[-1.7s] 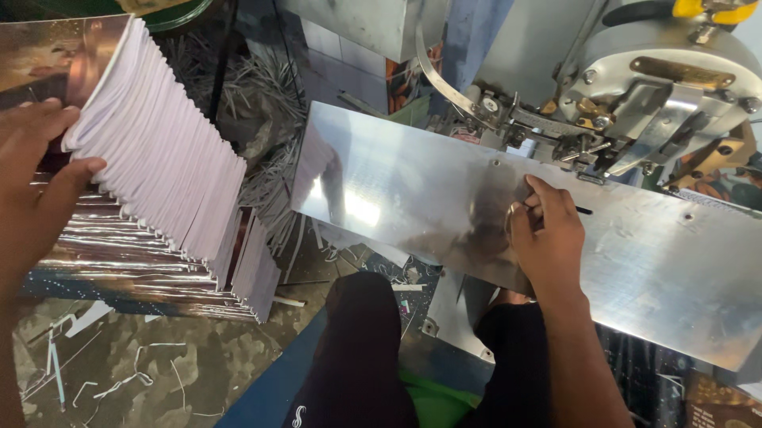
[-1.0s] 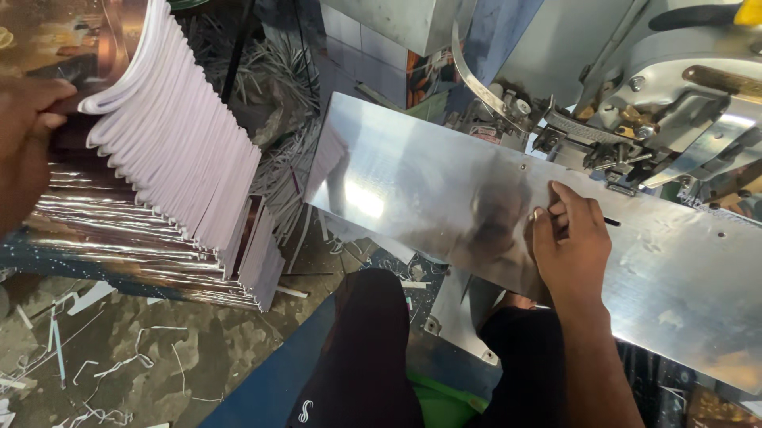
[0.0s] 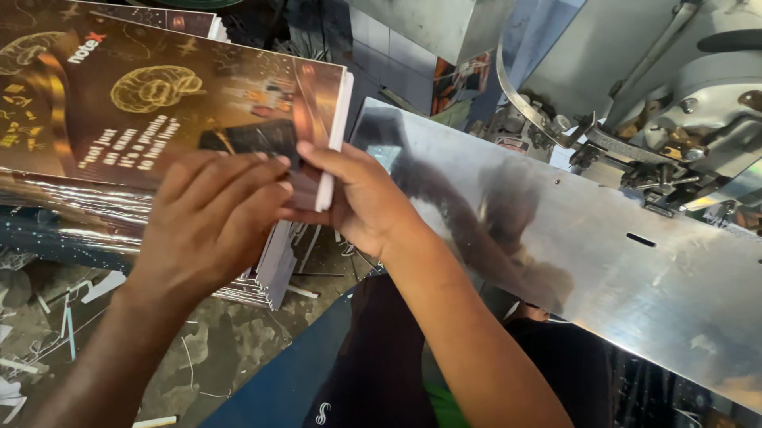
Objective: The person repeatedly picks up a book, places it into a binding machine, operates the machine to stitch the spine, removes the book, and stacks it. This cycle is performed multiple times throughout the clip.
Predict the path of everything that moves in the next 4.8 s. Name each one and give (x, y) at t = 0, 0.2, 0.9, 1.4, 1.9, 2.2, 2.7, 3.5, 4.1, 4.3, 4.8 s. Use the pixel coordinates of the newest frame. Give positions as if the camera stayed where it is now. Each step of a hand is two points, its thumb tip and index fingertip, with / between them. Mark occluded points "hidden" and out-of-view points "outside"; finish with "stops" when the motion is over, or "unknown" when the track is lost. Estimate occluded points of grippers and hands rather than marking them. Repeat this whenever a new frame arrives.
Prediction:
brown noteX notebook: (179, 113) (213, 126) (436, 230) (458, 243) (457, 239) (449, 231) (414, 234) (377, 202) (375, 164) (386, 167) (398, 162)
left hand: (286, 203)/(279, 183) (318, 242)/(306, 196) (389, 170)/(396, 135) (398, 185)/(412, 166) (364, 192)/(365, 184) (354, 243)/(360, 217) (321, 256)/(324, 237) (226, 155)/(254, 172) (264, 127)/(270, 106) (294, 109)/(295, 95) (335, 90)/(326, 84)
right hand: (312, 143)/(295, 141) (348, 181)/(338, 159) (508, 277)/(502, 241) (521, 290)/(518, 258) (521, 293)/(518, 266) (517, 283)/(512, 257) (526, 290)/(527, 241) (465, 284)/(461, 255) (464, 223)/(461, 202) (471, 201)/(467, 193) (485, 159)/(479, 157)

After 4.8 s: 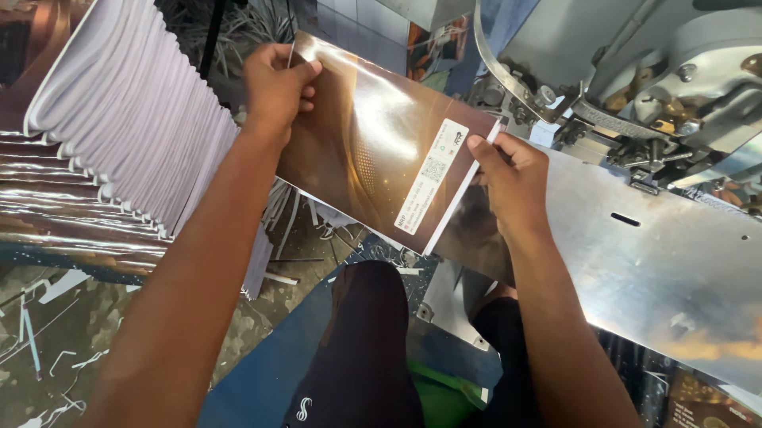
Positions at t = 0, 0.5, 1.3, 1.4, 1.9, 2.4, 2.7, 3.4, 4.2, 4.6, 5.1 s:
brown noteX notebook: (383, 143) (389, 152) (391, 159) (392, 160) (393, 160) (394, 162) (409, 171) (469, 196) (534, 216) stops
left hand: (316, 63)/(306, 56) (325, 80)/(314, 73) (333, 89)/(331, 47) (334, 90)/(332, 50) (334, 94)/(331, 51) (337, 95)/(338, 60) (354, 101)/(353, 67) (417, 119)/(415, 87) (473, 141)/(474, 109) (476, 146)/(476, 110) (475, 146)/(472, 102)
right hand: (475, 140)/(469, 138) (476, 138)/(477, 150) (481, 151)/(483, 177) (481, 151)/(484, 178) (483, 151)/(485, 177) (485, 154)/(488, 177) (506, 162)/(509, 185) (581, 185)/(592, 200) (647, 217)/(690, 190) (654, 221)/(678, 198) (656, 223)/(680, 198)

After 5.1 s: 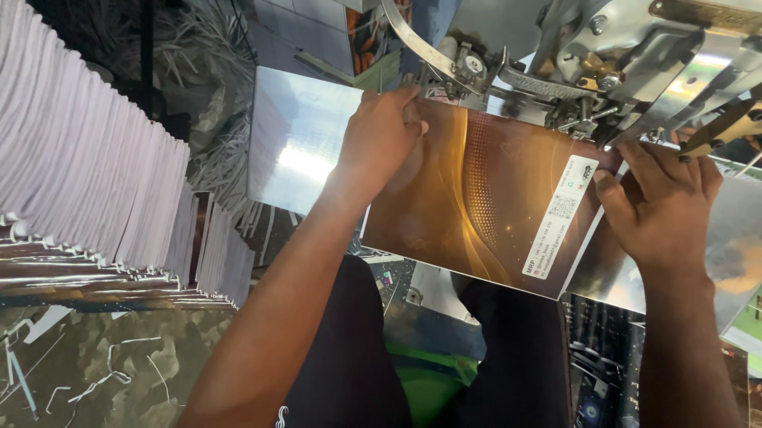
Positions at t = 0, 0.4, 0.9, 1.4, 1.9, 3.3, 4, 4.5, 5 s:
brown noteX notebook: (488, 195) (504, 200) (554, 215) (571, 219) (613, 232) (637, 240) (663, 253) outside outside
left hand: (422, 128)/(413, 83) (430, 140)/(424, 116) (469, 166)/(475, 130) (482, 168)/(491, 134) (519, 178)/(530, 142) (557, 198)/(571, 156) (577, 230)/(590, 175) (708, 331)/(675, 272) outside
right hand: (606, 184)/(626, 157) (614, 189)/(634, 164) (669, 201)/(693, 176) (691, 200)/(712, 170) (633, 185)/(647, 150) (614, 187)/(642, 160) (685, 242)/(699, 173) outside unknown

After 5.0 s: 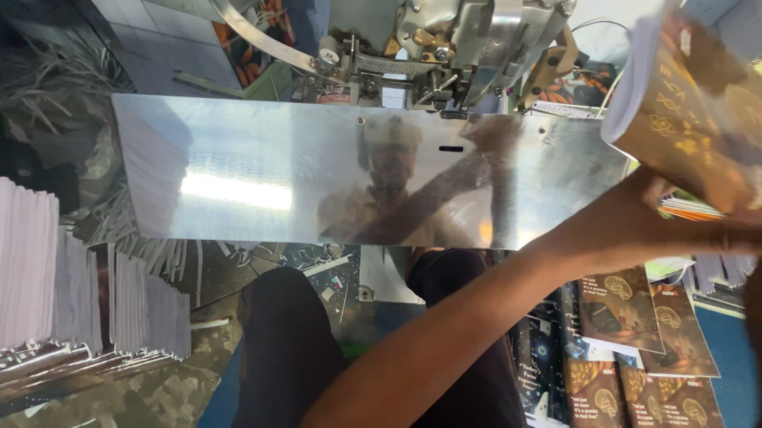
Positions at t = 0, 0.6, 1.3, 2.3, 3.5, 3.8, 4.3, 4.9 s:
brown noteX notebook: (697, 113) (619, 179) (620, 186) (753, 271) (648, 306) (620, 299) stops
left hand: (732, 244)/(720, 180) (567, 201)/(570, 209) (554, 206)/(555, 211) (568, 215)/(561, 221) (568, 221)/(561, 223) (560, 220)/(554, 214) (497, 186)/(487, 180) (360, 169)/(350, 151)

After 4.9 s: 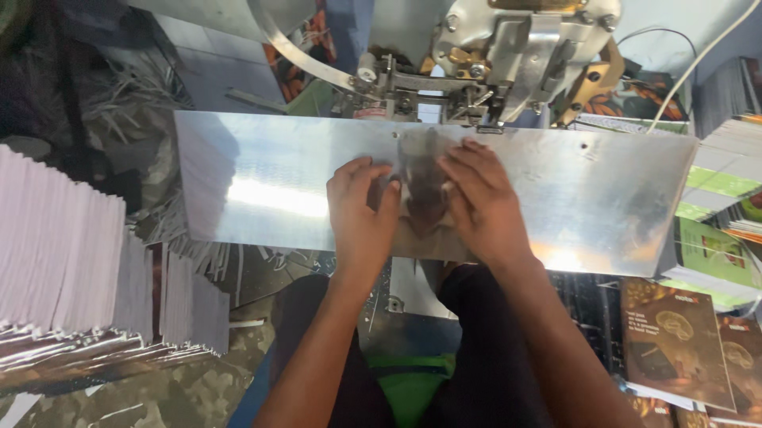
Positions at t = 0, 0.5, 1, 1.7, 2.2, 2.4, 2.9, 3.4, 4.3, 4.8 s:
brown noteX notebook: hidden hidden outside outside outside outside outside outside (92, 174) (219, 194)
left hand: (395, 186)/(386, 170) (335, 190)/(327, 168) (204, 233)/(179, 202) outside outside outside outside (36, 284)/(8, 245) (83, 127)/(36, 89) (201, 146)/(168, 106)
right hand: (451, 185)/(443, 159) (361, 179)/(352, 146) (358, 184)/(349, 153) (360, 186)/(354, 156) (359, 186)/(355, 159) (360, 186)/(357, 159) (233, 184)/(238, 162) (67, 199)/(51, 192) (197, 185)/(188, 159) (321, 211)/(311, 179)

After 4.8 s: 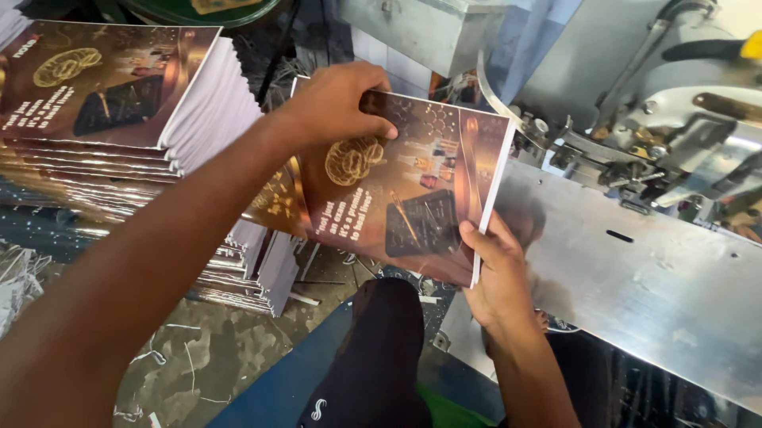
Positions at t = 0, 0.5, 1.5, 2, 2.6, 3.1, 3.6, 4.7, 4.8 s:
brown noteX notebook: (383, 181) (408, 230) (382, 219) (359, 204) (374, 174) (380, 167) (403, 177) (404, 187) (405, 187)
left hand: (390, 138)/(377, 98) (365, 173)/(348, 159) (304, 245)/(304, 225) (272, 229)/(273, 211) (221, 121)/(272, 132) (299, 118)/(302, 110) (350, 113)/(344, 107) (360, 128)/(349, 92) (360, 128)/(350, 94)
right hand: (467, 227)/(464, 197) (493, 270)/(489, 239) (474, 264)/(482, 227) (443, 302)/(441, 267) (452, 230)/(451, 196) (462, 189)/(456, 173) (476, 160)/(474, 169) (473, 182)/(497, 152) (473, 182)/(498, 151)

